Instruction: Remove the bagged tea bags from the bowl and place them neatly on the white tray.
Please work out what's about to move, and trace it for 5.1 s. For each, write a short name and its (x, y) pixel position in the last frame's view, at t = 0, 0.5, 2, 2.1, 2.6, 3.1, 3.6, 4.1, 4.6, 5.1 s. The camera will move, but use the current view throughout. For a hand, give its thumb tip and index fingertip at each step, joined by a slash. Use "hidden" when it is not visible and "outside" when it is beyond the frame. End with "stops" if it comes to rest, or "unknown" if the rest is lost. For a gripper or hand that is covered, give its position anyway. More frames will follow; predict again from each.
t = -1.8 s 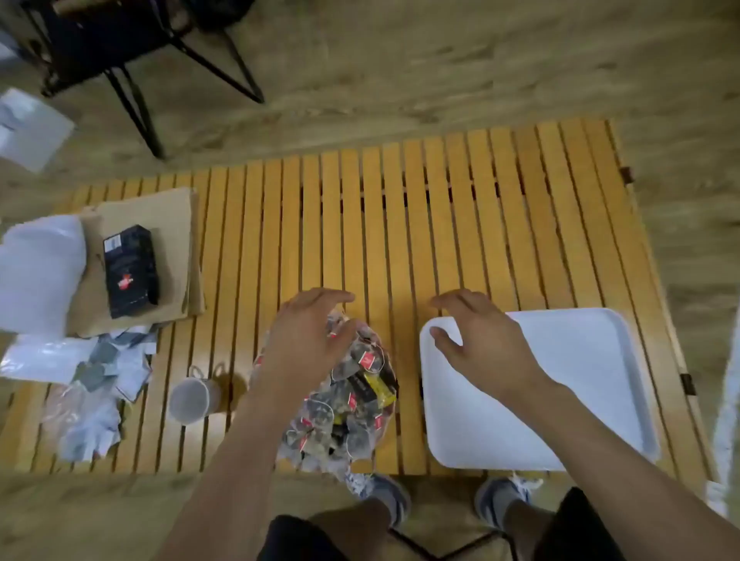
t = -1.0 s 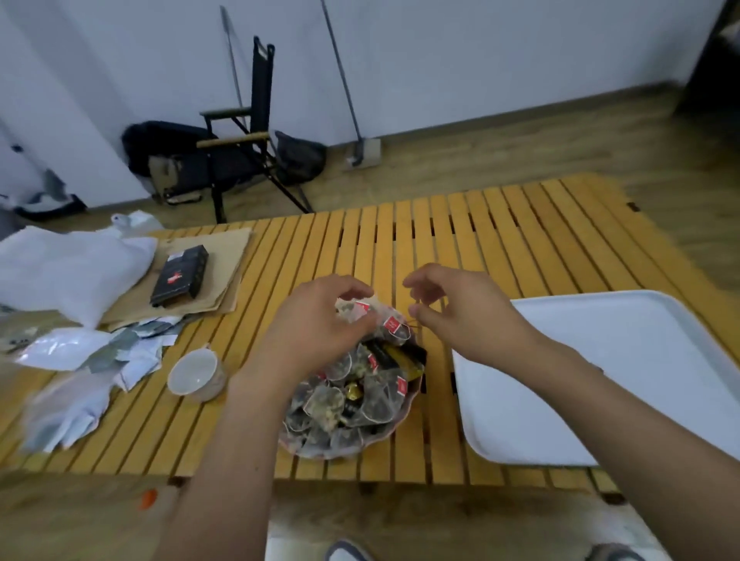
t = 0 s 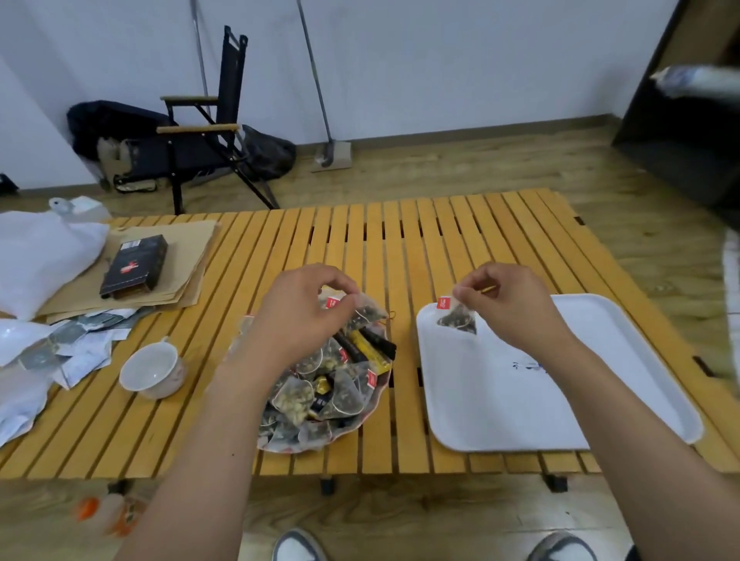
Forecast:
pyramid tea bag with red tag: (456, 316) (450, 326) (436, 329) stops
pyramid tea bag with red tag: (336, 304) (396, 310) (396, 319) (397, 322) (407, 311) (459, 293) (456, 318) stops
pyramid tea bag with red tag: hidden hidden hidden hidden hidden hidden (336, 307) (336, 307) (329, 309) (502, 300)
pyramid tea bag with red tag: hidden hidden hidden hidden hidden hidden (306, 323) (306, 323) (299, 298) (415, 329)
left hand: (357, 294)/(357, 292) (390, 293)/(391, 294) (394, 290)/(389, 292) (386, 276)/(391, 282) (394, 290)/(393, 297) (376, 285)/(378, 275) (305, 291)/(314, 284) (311, 292)/(300, 294) (297, 275)/(301, 279) (417, 307)/(420, 309)
right hand: (459, 288)/(461, 293) (457, 324)/(467, 303) (416, 314)/(413, 308) (419, 313)/(417, 313) (429, 306)/(425, 297) (467, 287)/(473, 287) (466, 319)/(470, 301) (459, 316)/(453, 304) (342, 302)/(328, 297) (505, 290)/(500, 284)

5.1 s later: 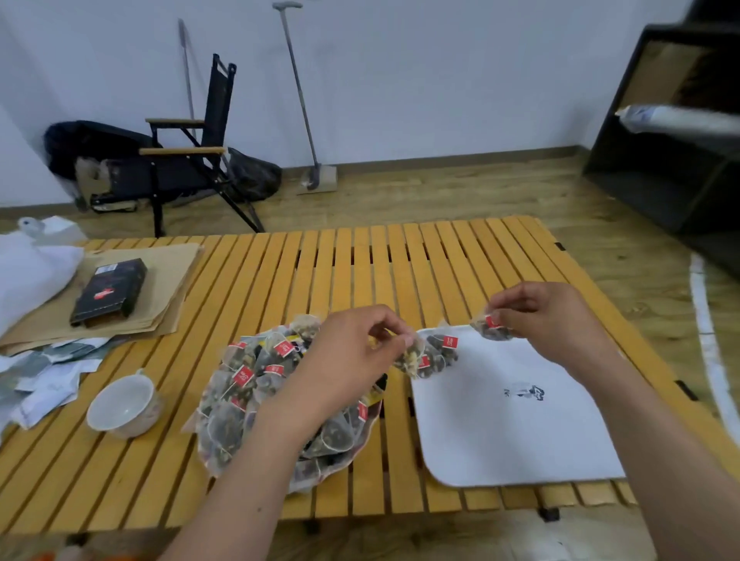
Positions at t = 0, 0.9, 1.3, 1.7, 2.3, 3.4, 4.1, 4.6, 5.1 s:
pyramid tea bag with red tag: (494, 327) (477, 347) (472, 351) stops
pyramid tea bag with red tag: (408, 359) (441, 395) (450, 365) (458, 361) (453, 356) (502, 338) stops
left hand: (410, 336)/(413, 338) (448, 372)/(446, 375) (442, 344)/(445, 352) (430, 334)/(440, 343) (444, 341)/(441, 342) (453, 402)/(452, 360) (462, 410)/(455, 366) (352, 343)/(343, 321) (298, 418)/(302, 383)
right hand: (495, 317)/(491, 311) (476, 347)/(487, 336) (483, 384)/(474, 347) (473, 354)/(468, 347) (481, 338)/(472, 327) (507, 358)/(522, 356) (491, 346)/(506, 312) (416, 349)/(424, 322) (339, 450)/(325, 407)

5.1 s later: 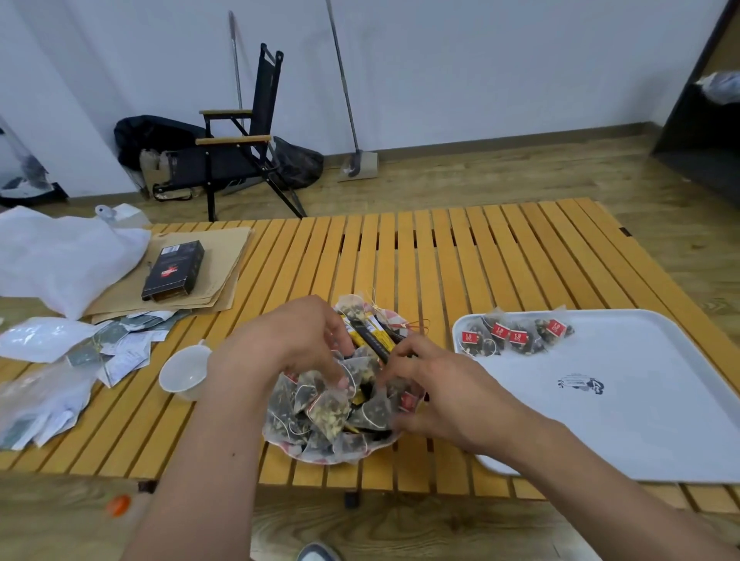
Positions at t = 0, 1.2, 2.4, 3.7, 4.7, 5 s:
pyramid tea bag with red tag: hidden (566, 383) (608, 392) (599, 345) (588, 336) (588, 336)
pyramid tea bag with red tag: hidden (590, 417) (590, 417) (590, 417) (589, 422) (605, 387)
pyramid tea bag with red tag: hidden (521, 403) (531, 420) (524, 402) (525, 396) (526, 394)
pyramid tea bag with red tag: hidden (452, 432) (533, 448) (522, 420) (519, 414) (521, 411)
left hand: (346, 392)/(350, 360) (459, 421)/(479, 390) (569, 444)/(548, 415) (541, 438)/(537, 371) (540, 429)/(527, 368) (538, 429)/(527, 368)
right hand: (385, 426)/(372, 384) (585, 393)/(582, 371) (617, 393)/(621, 383) (619, 346)/(610, 339) (562, 424)/(576, 413) (622, 373)/(601, 363)

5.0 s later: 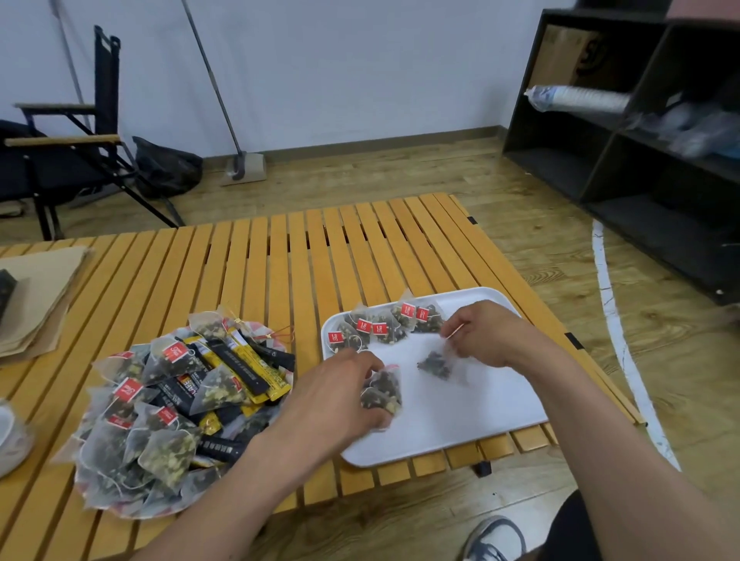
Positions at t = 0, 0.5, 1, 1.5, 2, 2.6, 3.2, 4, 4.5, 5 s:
pyramid tea bag with red tag: (437, 364) (435, 370) (433, 364) (465, 296) (440, 306) stops
pyramid tea bag with red tag: (384, 383) (386, 384) (388, 385) (395, 385) (396, 384) (428, 367) (472, 309) (481, 318) (470, 315) (460, 316)
left hand: (394, 415)/(384, 357) (398, 414)/(387, 354) (399, 415)/(390, 355) (404, 413)/(395, 355) (400, 420)/(387, 357) (398, 406)/(384, 385) (402, 406)/(390, 380) (403, 403)/(390, 376) (401, 398)/(389, 372) (386, 421)/(384, 354)
right hand: (462, 346)/(444, 341) (453, 368)/(449, 355) (424, 341)/(441, 334) (474, 295)/(471, 286) (469, 316)/(465, 285) (439, 352)/(429, 348) (490, 320)/(478, 316) (473, 318)/(487, 319) (481, 332)/(488, 303) (449, 337)/(460, 314)

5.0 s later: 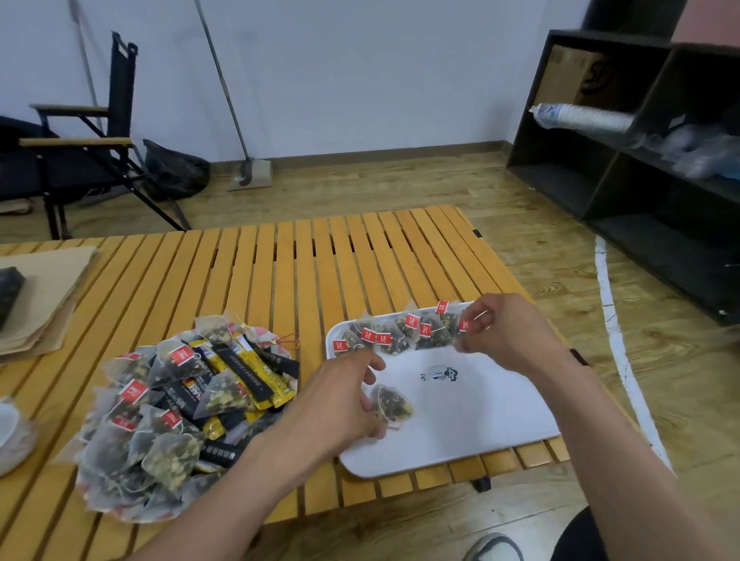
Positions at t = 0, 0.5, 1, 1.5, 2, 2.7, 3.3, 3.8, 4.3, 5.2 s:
pyramid tea bag with red tag: (393, 406) (393, 406) (404, 410) (407, 402) (412, 385) (491, 315) (490, 315) (485, 307) stops
pyramid tea bag with red tag: (222, 396) (222, 396) (222, 396) (222, 396) (222, 396) (222, 396) (222, 396) (222, 396) (222, 396) (377, 374)
pyramid tea bag with red tag: (177, 361) (177, 361) (177, 361) (177, 361) (177, 361) (177, 361) (177, 361) (177, 361) (177, 361) (251, 336)
left hand: (389, 432)/(388, 364) (396, 428)/(398, 368) (382, 389)/(384, 372) (385, 400)/(388, 396) (395, 393)/(399, 403) (398, 409)/(393, 373) (408, 429)/(393, 371) (406, 418)/(391, 363) (195, 309)/(191, 297) (236, 305)/(248, 309)
right hand: (454, 349)/(465, 327) (426, 375)/(407, 370) (417, 390)/(404, 386) (408, 364)/(426, 378) (417, 374)/(422, 372) (488, 298)/(498, 310) (480, 332)/(505, 323) (484, 336)/(500, 316) (273, 363)/(277, 341) (380, 362)/(382, 369)

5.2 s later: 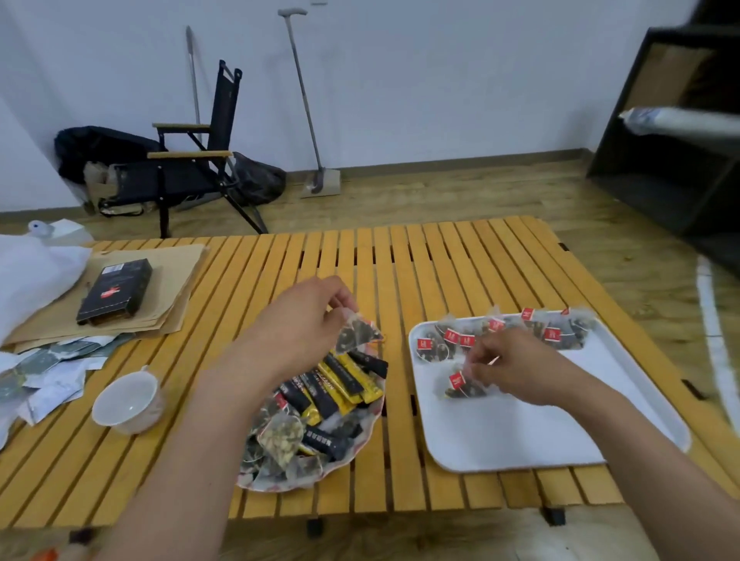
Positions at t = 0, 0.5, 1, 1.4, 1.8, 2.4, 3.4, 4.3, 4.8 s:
pyramid tea bag with red tag: (465, 383) (442, 377) (434, 362) (439, 366) (444, 371) (444, 372) (437, 366) (437, 373) (437, 373)
pyramid tea bag with red tag: (356, 333) (413, 385) (411, 380) (439, 377) (488, 374) (484, 383) (458, 374) (463, 380) (463, 380)
pyramid tea bag with red tag: hidden (311, 323) (311, 323) (311, 323) (311, 323) (311, 323) (311, 323) (388, 313) (456, 347)
left hand: (344, 303)/(354, 308) (398, 359)/(413, 362) (398, 349)/(410, 355) (426, 354)/(436, 356) (440, 364)/(441, 351) (444, 370)/(453, 332) (440, 363)/(434, 326) (369, 301)/(375, 295) (442, 325)/(449, 314)
right hand: (470, 371)/(473, 378) (445, 392)/(467, 388) (437, 381)/(448, 387) (453, 380)/(459, 366) (508, 380)/(497, 368) (481, 395)/(501, 370) (466, 377)/(480, 357) (436, 308)/(427, 316) (480, 348)/(474, 333)

